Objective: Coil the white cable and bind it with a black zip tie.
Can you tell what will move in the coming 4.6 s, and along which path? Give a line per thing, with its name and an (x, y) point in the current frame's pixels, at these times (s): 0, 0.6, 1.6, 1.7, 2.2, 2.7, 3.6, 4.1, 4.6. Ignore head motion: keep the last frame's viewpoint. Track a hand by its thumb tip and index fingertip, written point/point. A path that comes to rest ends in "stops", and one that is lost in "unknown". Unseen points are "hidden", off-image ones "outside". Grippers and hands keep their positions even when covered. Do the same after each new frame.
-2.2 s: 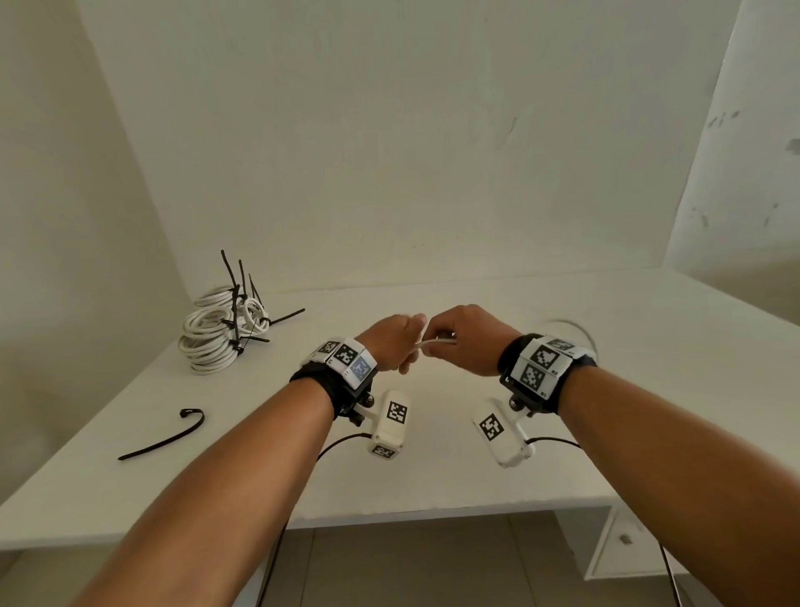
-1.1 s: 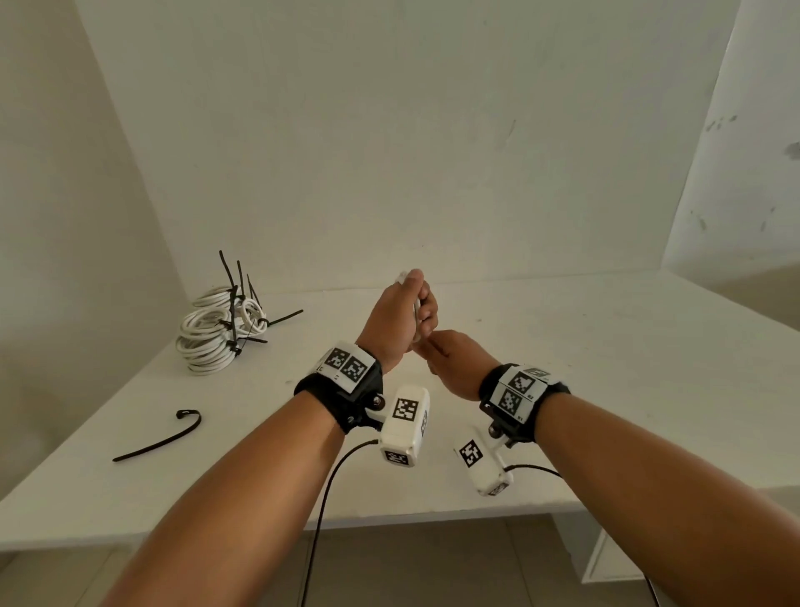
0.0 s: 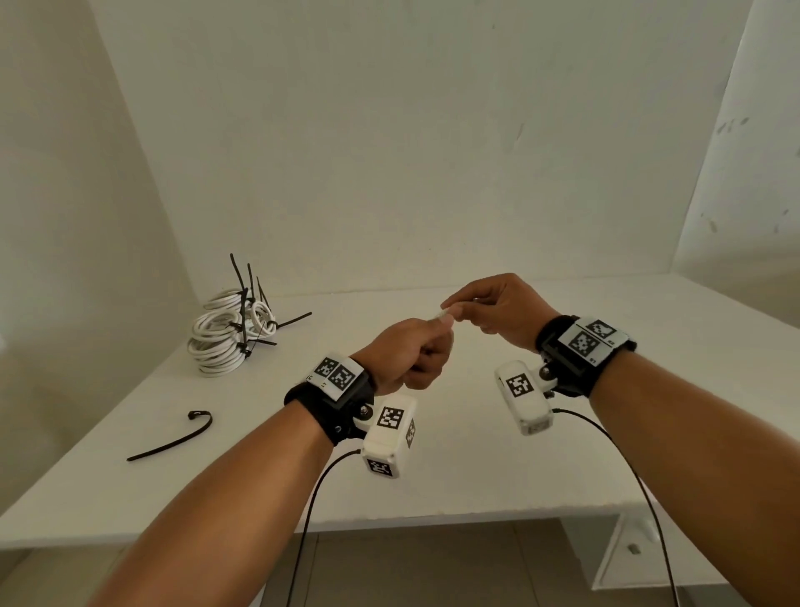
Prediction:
white cable: (444, 313) (453, 309) (435, 339) (429, 351) (383, 349) (253, 375) (155, 385) (357, 351) (438, 359)
black zip tie: (184, 438) (184, 438) (184, 438) (184, 438) (184, 438) (198, 432) (218, 422) (390, 345) (452, 332)
left hand: (450, 313)/(423, 343) (445, 286)/(424, 323) (441, 292)/(423, 335) (427, 307)/(421, 330) (375, 310)/(378, 318) (240, 333)/(250, 348) (136, 357)/(130, 372) (349, 320)/(344, 331) (434, 330)/(433, 339)
right hand: (447, 308)/(444, 310) (453, 317)/(433, 314) (451, 323)/(439, 329) (446, 334)/(434, 338) (389, 330)/(380, 340) (248, 355)/(253, 368) (219, 420)/(232, 414) (397, 337)/(398, 339) (452, 337)/(455, 338)

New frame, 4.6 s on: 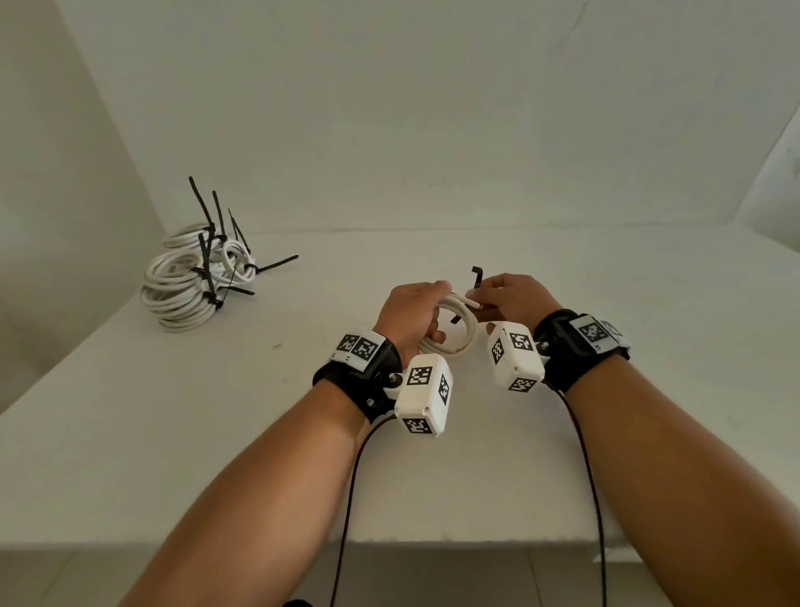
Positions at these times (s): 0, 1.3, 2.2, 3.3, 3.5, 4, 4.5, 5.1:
white cable: (451, 325) (442, 339) (429, 331) (430, 334) (429, 335) (439, 339) (454, 343) (452, 340)
black zip tie: (472, 293) (440, 296) (444, 301) (450, 309) (441, 310) (452, 306) (462, 304) (461, 293)
left hand: (448, 289)/(446, 301) (436, 302)/(444, 315) (429, 286)/(434, 291) (442, 290)/(442, 295) (438, 288)/(439, 291) (451, 294)/(455, 297) (456, 296)/(470, 303) (454, 291)/(457, 306)
right hand: (470, 298)/(474, 298) (440, 291)/(440, 290) (456, 275)/(463, 273) (455, 284)/(457, 288) (441, 281)/(457, 284) (461, 273)/(453, 288) (478, 270)/(473, 285) (462, 277)/(459, 292)

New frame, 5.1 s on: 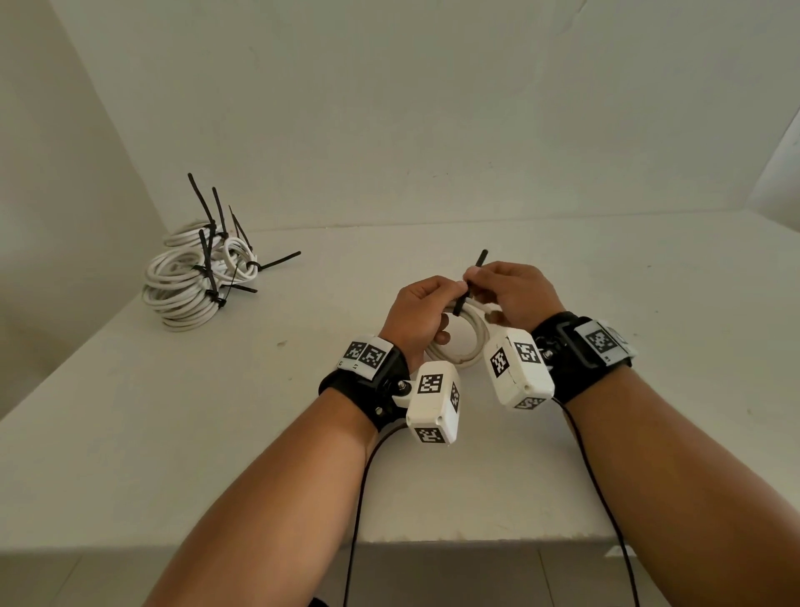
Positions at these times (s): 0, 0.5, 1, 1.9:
white cable: (460, 334) (463, 338) (361, 313) (192, 254)
black zip tie: (469, 285) (461, 277) (349, 268) (198, 247)
left hand: (461, 284)/(464, 299) (462, 283)/(470, 311) (332, 269)/(363, 279) (190, 257)/(184, 244)
right hand: (469, 269)/(466, 285) (460, 262)/(459, 277) (380, 254)/(381, 277) (341, 362)/(400, 307)

